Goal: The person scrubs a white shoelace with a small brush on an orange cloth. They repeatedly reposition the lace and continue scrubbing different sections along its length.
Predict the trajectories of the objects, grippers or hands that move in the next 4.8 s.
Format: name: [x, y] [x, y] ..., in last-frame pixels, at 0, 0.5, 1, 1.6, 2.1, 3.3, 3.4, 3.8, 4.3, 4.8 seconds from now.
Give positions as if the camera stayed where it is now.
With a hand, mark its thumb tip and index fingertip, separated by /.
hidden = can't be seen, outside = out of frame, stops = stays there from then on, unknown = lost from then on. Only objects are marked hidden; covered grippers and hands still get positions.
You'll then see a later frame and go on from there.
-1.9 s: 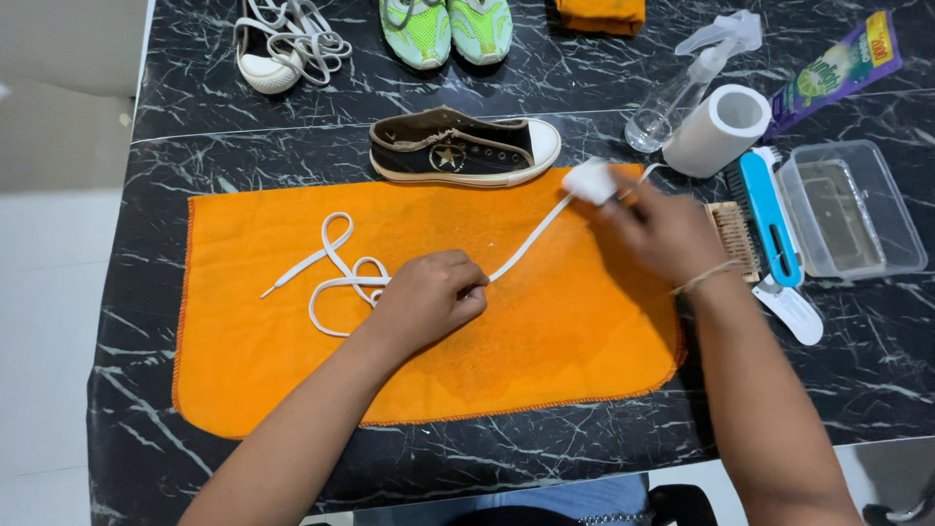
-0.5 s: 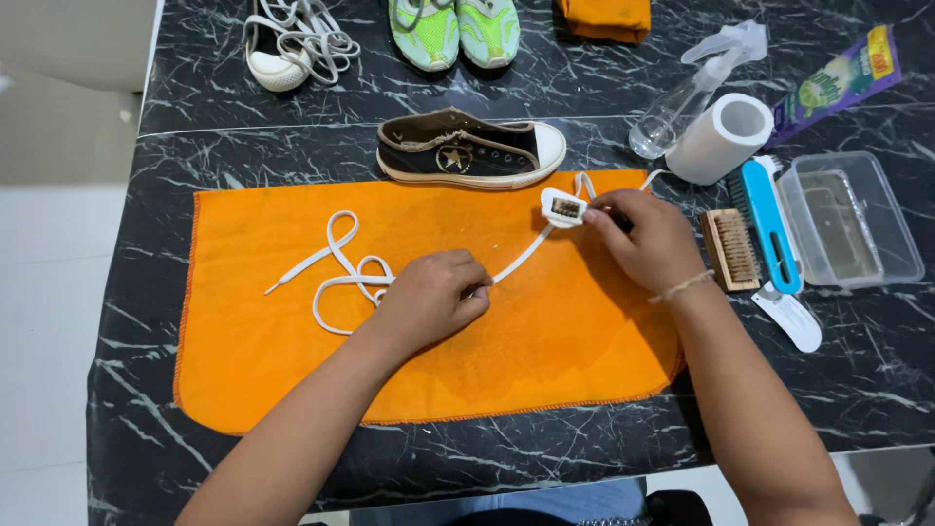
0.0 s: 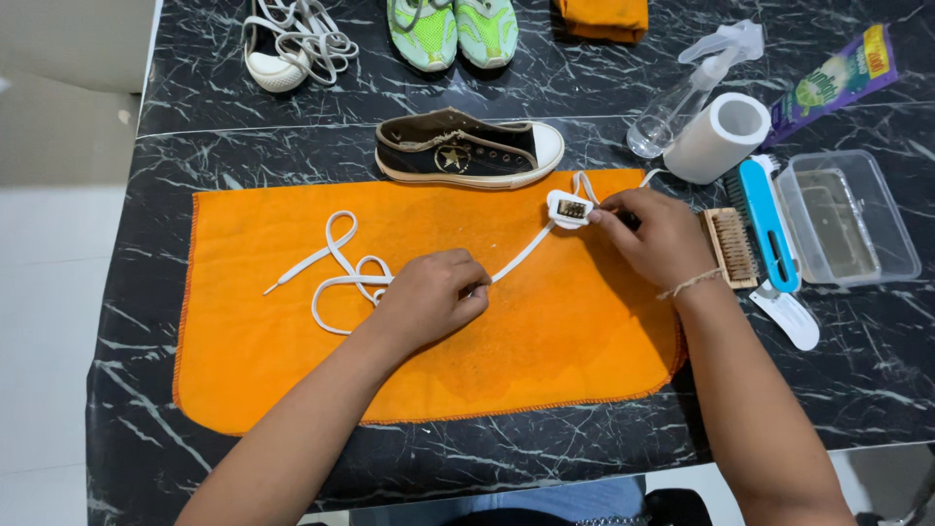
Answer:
small white-headed brush with black handle: [587, 213] [590, 213] [586, 216] [545, 242] [543, 245] [823, 177] [900, 198] [855, 215] [847, 207] [892, 193]
right hand: [591, 220]/[594, 216] [596, 215]/[601, 211] [592, 216]/[599, 216] [558, 238]/[564, 232] [554, 239]/[561, 236] [820, 202]/[833, 198] [892, 217]/[907, 213] [864, 237]/[866, 224] [856, 221]/[851, 213] [886, 210]/[890, 205]

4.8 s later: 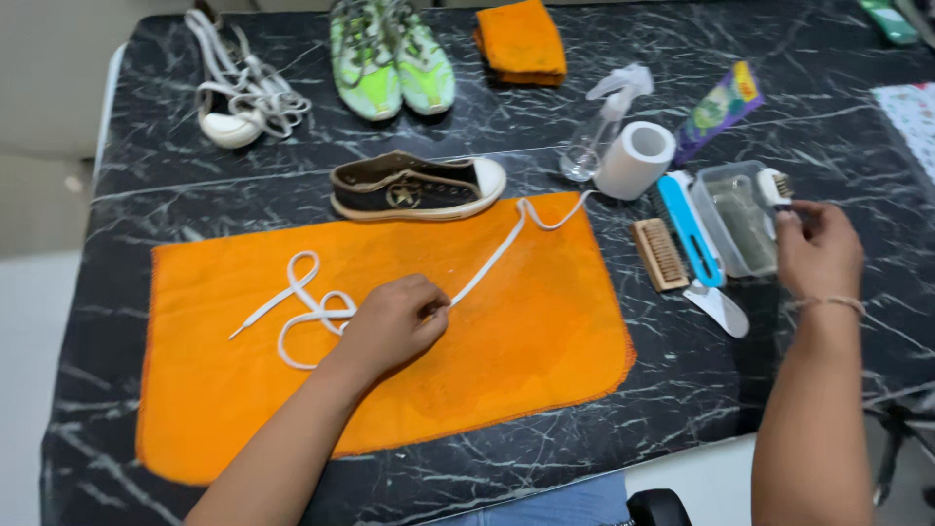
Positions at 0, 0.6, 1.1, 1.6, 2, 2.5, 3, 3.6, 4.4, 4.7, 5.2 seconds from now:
small white-headed brush with black handle: [782, 200] [505, 269] [521, 258] [507, 270] [521, 256] [482, 298] [492, 288] [550, 242] [497, 279] [488, 293] [487, 294]
right hand: [779, 215]/[782, 210] [509, 296]/[494, 269] [523, 281]/[514, 257] [522, 285]/[511, 262] [532, 274]/[521, 248] [499, 302]/[489, 282] [504, 303]/[490, 285] [547, 269]/[541, 244] [504, 304]/[495, 286] [503, 302]/[496, 275] [496, 311]/[485, 290]

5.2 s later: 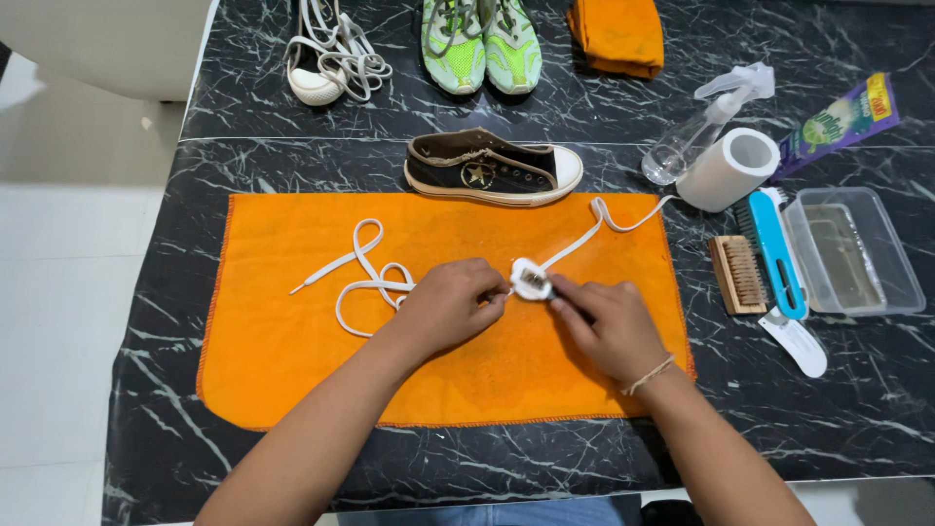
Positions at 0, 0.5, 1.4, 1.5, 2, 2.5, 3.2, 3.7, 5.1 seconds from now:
small white-headed brush with black handle: [546, 288] [566, 270] [569, 267] [590, 253] [593, 257] [571, 265] [538, 298] [563, 271] [569, 267]
left hand: [500, 298]/[497, 300] [500, 299]/[497, 300] [499, 297]/[498, 299] [499, 299]/[497, 301] [491, 302]/[486, 303] [492, 318]/[489, 319] stops
right hand: [553, 307]/[545, 283] [566, 298]/[559, 275] [570, 293]/[562, 267] [591, 274]/[588, 247] [596, 277]/[592, 250] [569, 292]/[566, 267] [543, 318]/[531, 293] [563, 296]/[560, 275] [568, 296]/[563, 275]

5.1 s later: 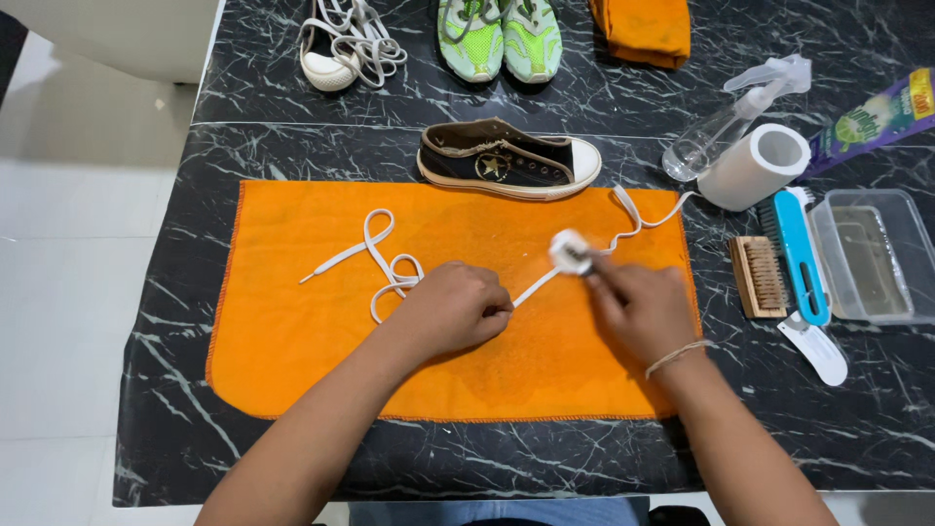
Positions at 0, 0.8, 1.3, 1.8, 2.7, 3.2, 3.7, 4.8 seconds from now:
small white-headed brush with black handle: [584, 263] [566, 282] [590, 258] [591, 260] [608, 253] [574, 276] [547, 298] [587, 265]
left hand: [501, 314]/[494, 317] [503, 315]/[495, 319] [501, 315]/[496, 317] [501, 314]/[498, 317] [502, 313]/[496, 318] [504, 314]/[496, 316] [503, 311]/[497, 314] [485, 313]/[475, 317]
right hand: [582, 293]/[578, 272] [571, 308]/[560, 283] [586, 283]/[582, 259] [593, 281]/[590, 249] [614, 273]/[612, 244] [587, 290]/[588, 259] [555, 312]/[548, 287] [588, 288]/[584, 259]

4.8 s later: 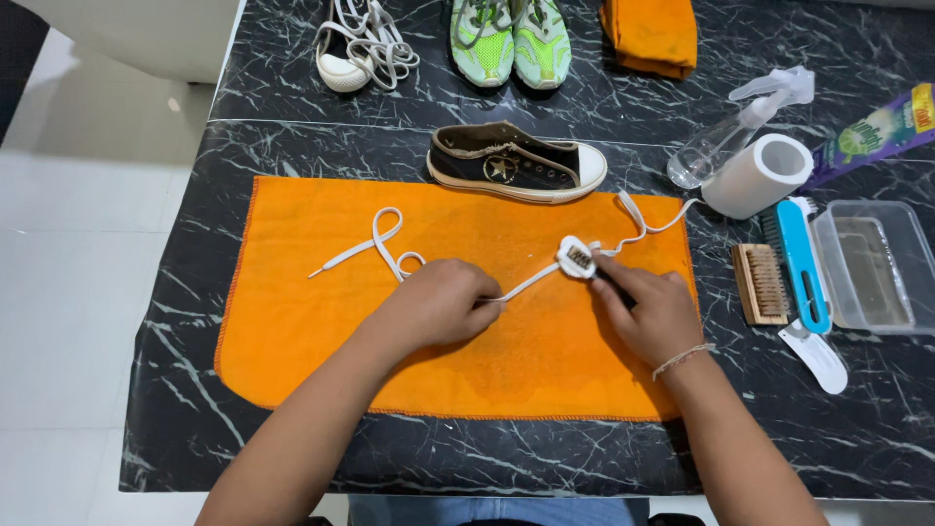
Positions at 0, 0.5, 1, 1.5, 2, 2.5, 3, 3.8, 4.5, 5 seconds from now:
small white-headed brush with black handle: [590, 267] [596, 262] [563, 276] [583, 264] [610, 250] [629, 242] [624, 245] [606, 249] [550, 288] [550, 287]
left hand: [488, 311]/[479, 315] [500, 303]/[499, 306] [497, 314]/[486, 322] [496, 312]/[485, 320] [493, 308]/[486, 316] [494, 309]/[490, 317] [494, 308]/[497, 312] stops
right hand: [591, 290]/[587, 261] [605, 279]/[599, 250] [566, 300]/[562, 278] [581, 289]/[579, 266] [604, 280]/[601, 253] [625, 265]/[625, 234] [626, 266]/[628, 237] [597, 277]/[597, 254] [564, 299]/[560, 273] [553, 308]/[547, 281]

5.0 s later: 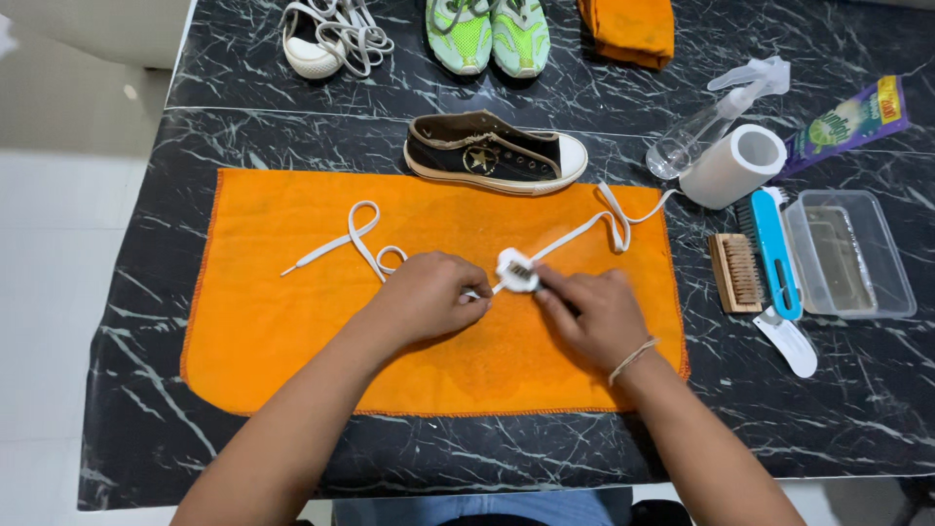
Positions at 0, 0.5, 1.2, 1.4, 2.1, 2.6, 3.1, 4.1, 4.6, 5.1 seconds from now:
small white-headed brush with black handle: [533, 281] [559, 261] [546, 270] [572, 252] [527, 287] [526, 283] [556, 264] [587, 244] stops
left hand: [482, 305]/[481, 300] [482, 303]/[481, 300] [481, 302]/[482, 300] [479, 301]/[479, 298] [482, 303]/[481, 300] [482, 303]/[481, 300] [479, 302]/[478, 301] [477, 289]/[469, 291] [473, 283]/[470, 284] [480, 296]/[479, 296]
right hand: [537, 301]/[530, 274] [557, 284]/[554, 264] [560, 282]/[561, 253] [566, 278]/[565, 255] [540, 298]/[536, 273] [532, 303]/[526, 279] [555, 291]/[551, 268] [582, 270]/[583, 245] [582, 262]/[583, 243] [584, 257]/[584, 231]

